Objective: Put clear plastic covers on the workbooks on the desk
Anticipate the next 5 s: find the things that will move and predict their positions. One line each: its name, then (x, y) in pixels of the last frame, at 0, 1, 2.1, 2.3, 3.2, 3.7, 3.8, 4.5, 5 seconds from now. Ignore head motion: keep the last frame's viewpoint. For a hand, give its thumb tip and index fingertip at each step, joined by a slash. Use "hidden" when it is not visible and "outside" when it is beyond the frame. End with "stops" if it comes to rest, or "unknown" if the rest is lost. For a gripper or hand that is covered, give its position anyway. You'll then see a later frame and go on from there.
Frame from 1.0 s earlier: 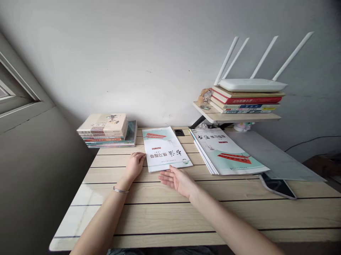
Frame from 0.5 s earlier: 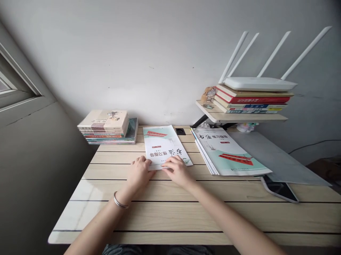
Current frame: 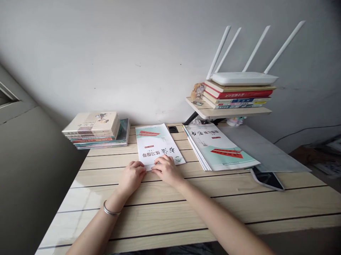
white and teal calligraphy workbook: (157, 145) (156, 142) (157, 143) (159, 144) (169, 181) (158, 171) (159, 171) (166, 165) (163, 167)
left hand: (144, 171)/(146, 172) (156, 164)/(157, 166) (138, 162)/(140, 161) (138, 159)/(141, 158) (154, 156)/(152, 157) (144, 154)/(140, 156) (143, 154)/(139, 156) (147, 159)/(145, 161) (145, 164)/(144, 164)
right hand: (152, 171)/(151, 171) (158, 165)/(156, 164) (172, 151)/(173, 151) (178, 149)/(179, 148) (183, 139)/(182, 144) (182, 149)/(181, 149) (183, 144)/(181, 144) (176, 157)/(175, 156) (176, 164)/(171, 164)

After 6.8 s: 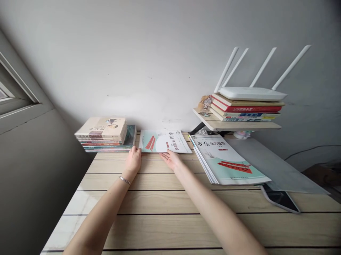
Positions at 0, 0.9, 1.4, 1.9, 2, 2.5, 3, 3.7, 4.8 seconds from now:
white and teal calligraphy workbook: (227, 158) (227, 158) (227, 158) (227, 158) (227, 158) (227, 158) (227, 158) (231, 157) (175, 191)
left hand: (138, 153)/(142, 154) (138, 153)/(139, 155) (136, 154)/(137, 156) (136, 154)/(137, 156) (136, 154)/(137, 156) (150, 161)/(148, 151) (141, 170)/(140, 159) (135, 174)/(135, 165) (146, 177)/(147, 166)
right hand: (167, 149)/(165, 148) (180, 150)/(179, 148) (181, 149)/(181, 149) (181, 150)/(183, 150) (182, 150)/(185, 148) (170, 157)/(173, 149) (187, 162)/(189, 151) (210, 165)/(208, 162) (150, 212)/(150, 209)

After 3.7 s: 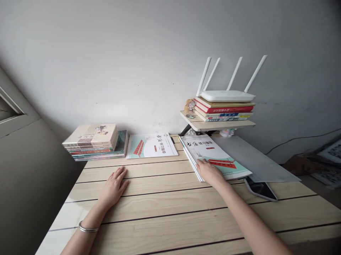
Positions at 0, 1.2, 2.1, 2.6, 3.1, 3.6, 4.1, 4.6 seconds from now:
white and teal calligraphy workbook: (215, 155) (164, 192) (157, 194) (157, 194) (157, 195) (157, 194) (155, 192) (155, 192)
stack of translucent plastic covers: (254, 159) (254, 159) (251, 159) (250, 159) (242, 154) (205, 162) stops
left hand: (127, 180)/(127, 171) (138, 182)/(139, 171) (130, 179)/(136, 178) (130, 179)/(136, 179) (131, 179)/(136, 179) (131, 179)/(134, 177) (174, 193)/(179, 187) (190, 190)/(192, 192)
right hand: (199, 165)/(198, 162) (142, 217)/(142, 215) unknown

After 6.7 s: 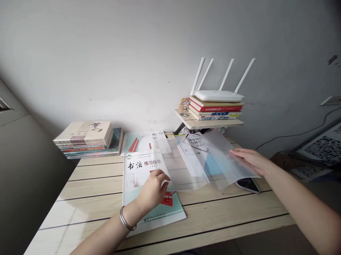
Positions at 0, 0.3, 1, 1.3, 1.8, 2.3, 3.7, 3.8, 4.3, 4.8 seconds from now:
stack of translucent plastic covers: (205, 160) (209, 164) (158, 202) (152, 217) (147, 234) (193, 206) (194, 153) (194, 152) (188, 162) (199, 160)
clear plastic cover sheet: hidden hidden hidden hidden hidden (126, 215) (134, 213) stops
left hand: (165, 183)/(171, 182) (182, 174)/(181, 163) (116, 163)/(123, 169) (118, 172)/(120, 176) (117, 175)/(116, 180) (101, 181)/(99, 185) (91, 188)/(91, 191) (90, 189)/(91, 191) (93, 188)/(93, 191) (94, 188)/(92, 190)
right hand: (230, 148)/(230, 153) (208, 132)/(205, 137) (118, 184)/(132, 178) (119, 195)/(133, 192) (147, 190)/(155, 197) (214, 195)/(227, 205) unknown

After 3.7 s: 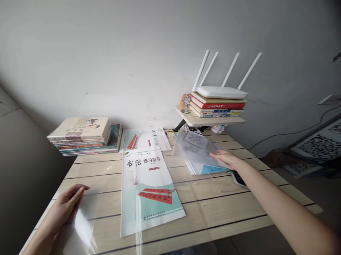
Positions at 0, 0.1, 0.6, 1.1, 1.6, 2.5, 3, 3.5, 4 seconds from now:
white and teal calligraphy workbook: (149, 188) (149, 188) (149, 188) (149, 188) (149, 188) (148, 188) (188, 124) (189, 182) (173, 186)
stack of translucent plastic covers: (196, 152) (196, 150) (192, 161) (201, 158) (211, 151) (213, 152) stops
clear plastic cover sheet: (133, 211) (133, 211) (134, 212) (135, 212) (136, 212) (138, 215) (141, 205) stops
left hand: (88, 188)/(88, 189) (88, 188)/(88, 190) (91, 188)/(90, 189) (91, 187)/(90, 188) (91, 188)/(90, 189) (87, 193)/(88, 195) (103, 171)/(106, 171) (107, 171)/(106, 174) (105, 175)/(105, 178)

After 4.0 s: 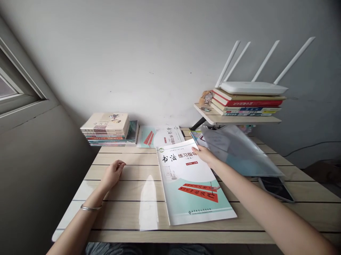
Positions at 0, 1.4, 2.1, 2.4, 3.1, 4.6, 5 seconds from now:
white and teal calligraphy workbook: (191, 181) (187, 184) (186, 186) (197, 191) (188, 198) hidden (175, 196)
clear plastic cover sheet: (156, 194) (151, 200) (149, 202) (151, 196) (154, 169) (164, 172) (166, 180)
left hand: (125, 164)/(125, 166) (116, 174)/(115, 171) (113, 174)/(113, 172) (114, 167)/(115, 165) (150, 127)/(154, 128) (142, 149)/(143, 141) (143, 167)/(147, 167)
right hand: (192, 148)/(190, 149) (186, 155)/(189, 154) (188, 153)/(190, 155) (203, 156)/(208, 158) (217, 188)/(216, 186) unknown

